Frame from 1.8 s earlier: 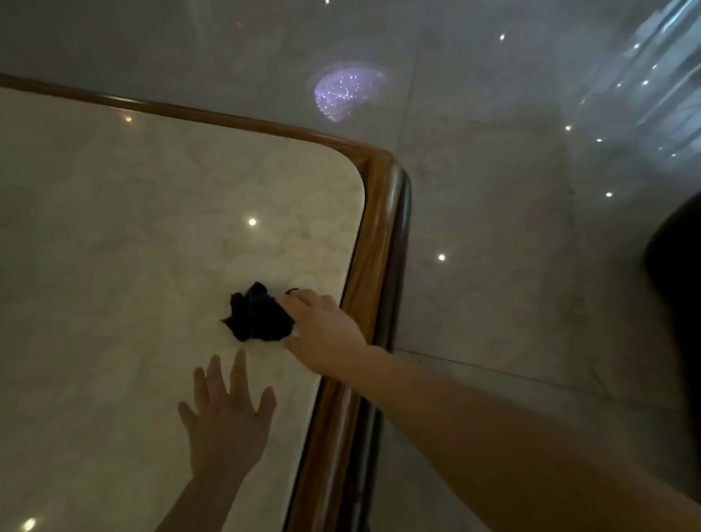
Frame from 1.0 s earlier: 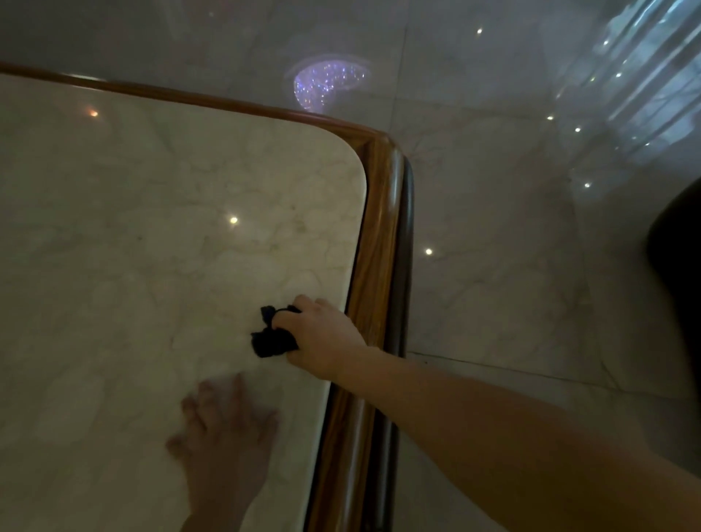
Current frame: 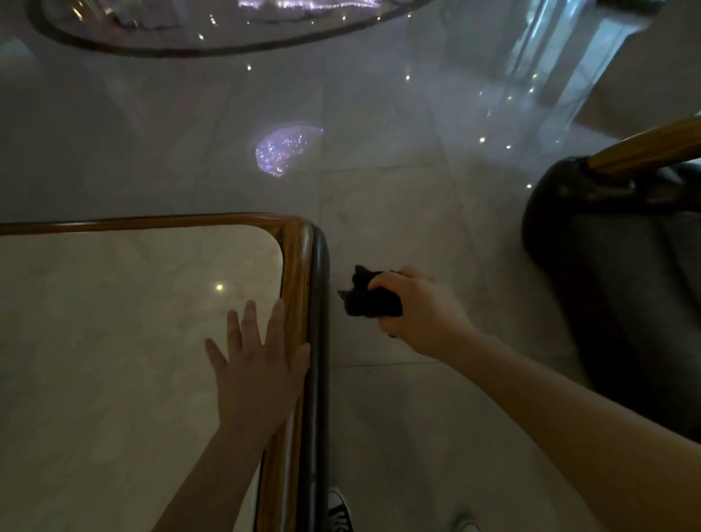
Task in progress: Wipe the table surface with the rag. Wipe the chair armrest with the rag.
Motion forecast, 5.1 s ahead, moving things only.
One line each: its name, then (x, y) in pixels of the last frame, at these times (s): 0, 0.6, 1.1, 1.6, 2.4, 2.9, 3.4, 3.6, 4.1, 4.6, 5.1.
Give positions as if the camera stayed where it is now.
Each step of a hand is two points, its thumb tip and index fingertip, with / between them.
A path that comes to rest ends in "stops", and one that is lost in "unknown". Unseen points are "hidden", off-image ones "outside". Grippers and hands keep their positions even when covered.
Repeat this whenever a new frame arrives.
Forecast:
small black rag: (372, 296) (677, 305) outside outside hidden hidden outside outside outside outside outside
left hand: (305, 343)/(277, 306) (556, 320)/(511, 251) outside outside outside outside outside outside outside outside outside
right hand: (379, 318)/(371, 292) (674, 335)/(671, 294) outside outside unknown

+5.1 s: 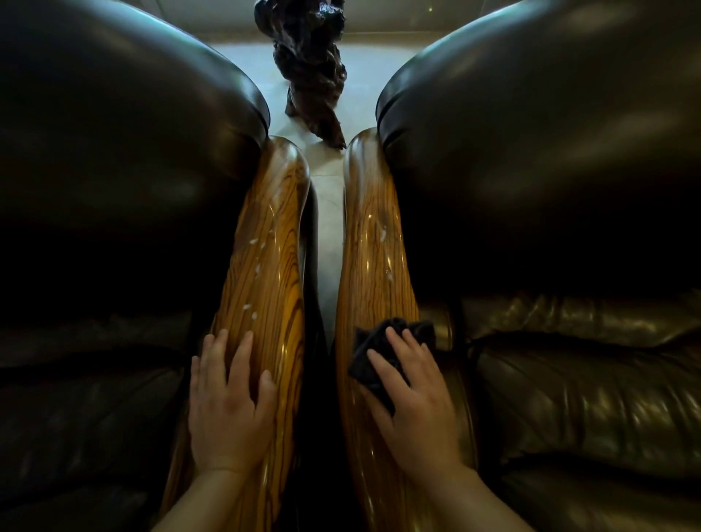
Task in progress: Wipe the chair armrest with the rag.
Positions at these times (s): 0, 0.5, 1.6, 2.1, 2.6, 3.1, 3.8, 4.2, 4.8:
small black rag: (387, 353) (392, 340) (376, 281) (380, 267) (375, 253) (374, 256) (374, 249) (370, 249) (367, 204)
right hand: (368, 389)/(372, 350) (371, 373)/(381, 331) (360, 299)/(375, 268) (359, 283)/(376, 256) (352, 267)/(371, 241) (354, 277)/(366, 250) (361, 263)/(378, 237) (358, 270)/(362, 240) (361, 198)/(362, 179)

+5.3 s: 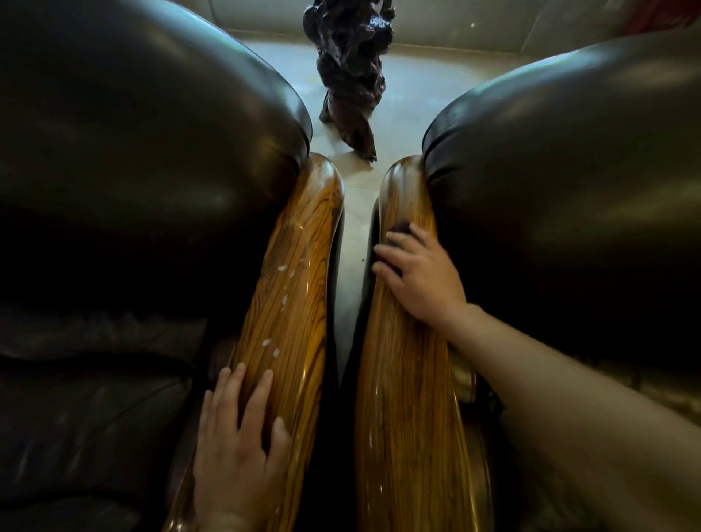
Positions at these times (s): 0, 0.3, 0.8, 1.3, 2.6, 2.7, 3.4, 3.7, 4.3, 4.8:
small black rag: (401, 234) (374, 357) (405, 333) (410, 283) (381, 342) (341, 361) (287, 338) (264, 336) (269, 358) (277, 335)
left hand: (278, 422)/(269, 376) (276, 422)/(268, 374) (278, 421)/(268, 374) (275, 419)/(264, 374) (261, 433)/(254, 384) (256, 434)/(251, 387) (249, 436)/(250, 400) (249, 436)/(249, 400) (262, 441)/(258, 400) (259, 439)/(259, 402)
right hand: (376, 264)/(376, 246) (375, 404)/(358, 390) (381, 381)/(376, 338) (382, 303)/(385, 276) (373, 372)/(368, 339) (345, 371)/(337, 338) (272, 374)/(277, 339) (251, 370)/(253, 341) (270, 398)/(257, 371) (264, 374)/(259, 345)

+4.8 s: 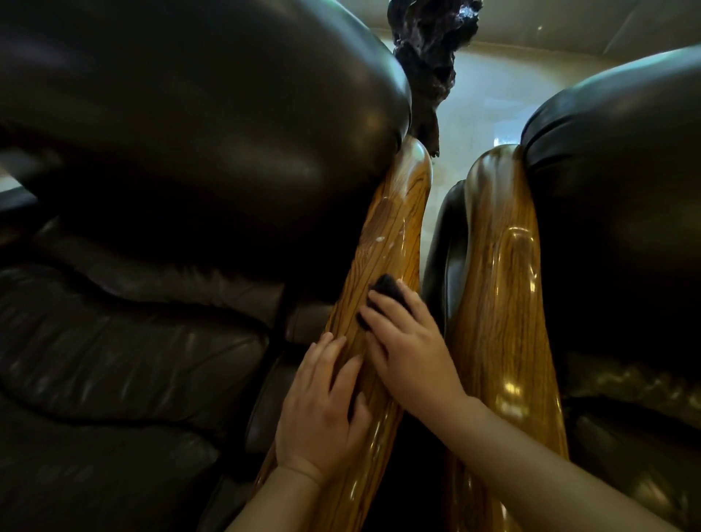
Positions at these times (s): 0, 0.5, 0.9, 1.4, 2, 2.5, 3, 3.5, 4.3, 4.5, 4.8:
small black rag: (382, 297) (378, 289) (371, 287) (401, 239) (378, 217) (395, 184) (389, 227) (371, 253) (344, 279) (357, 260) (359, 278)
left hand: (358, 392)/(357, 359) (359, 393)/(358, 360) (359, 393)/(358, 361) (360, 395)/(360, 359) (358, 394)/(359, 360) (360, 393)/(361, 358) (360, 394)/(361, 359) (357, 392)/(358, 361) (353, 393)/(351, 362) (352, 393)/(351, 364) (348, 454)/(346, 403)
right hand: (370, 332)/(363, 306) (373, 320)/(364, 297) (366, 320)/(356, 300) (387, 257)/(393, 232) (355, 251)/(355, 228) (386, 186)/(402, 172) (372, 251)/(377, 229) (359, 282)/(352, 261) (336, 319)/(329, 298) (350, 292)/(343, 269) (343, 308)/(343, 283)

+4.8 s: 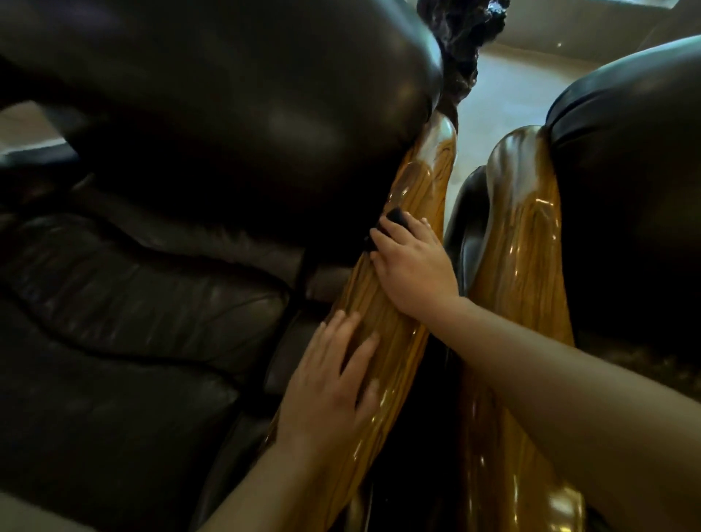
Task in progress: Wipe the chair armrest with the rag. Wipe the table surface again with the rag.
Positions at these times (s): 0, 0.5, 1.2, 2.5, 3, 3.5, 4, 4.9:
small black rag: (390, 226) (370, 258) (298, 393) outside hidden hidden hidden hidden
left hand: (372, 380)/(372, 336) (337, 450)/(338, 392) outside/(282, 509) unknown
right hand: (373, 252)/(373, 233) (357, 293)/(357, 265) (288, 446)/(286, 403) outside unknown

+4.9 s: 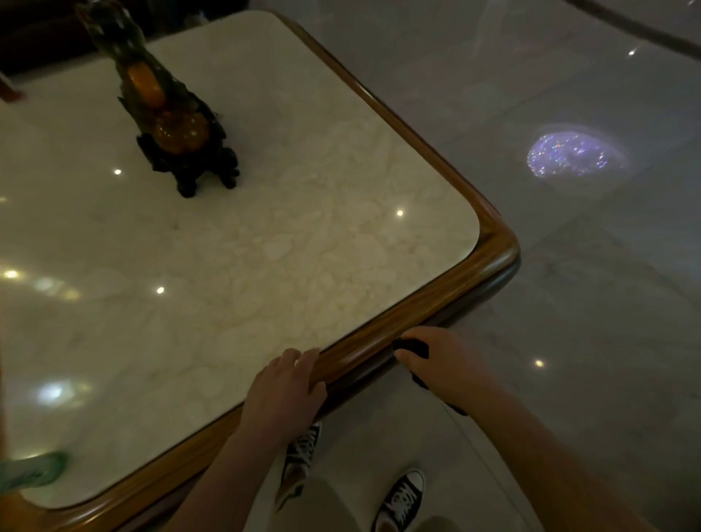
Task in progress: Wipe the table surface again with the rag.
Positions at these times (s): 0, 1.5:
small black rag: (414, 351) (318, 283)
left hand: (323, 377)/(317, 344) (301, 323)/(286, 302)
right hand: (395, 347)/(396, 338) (311, 293)/(322, 272)

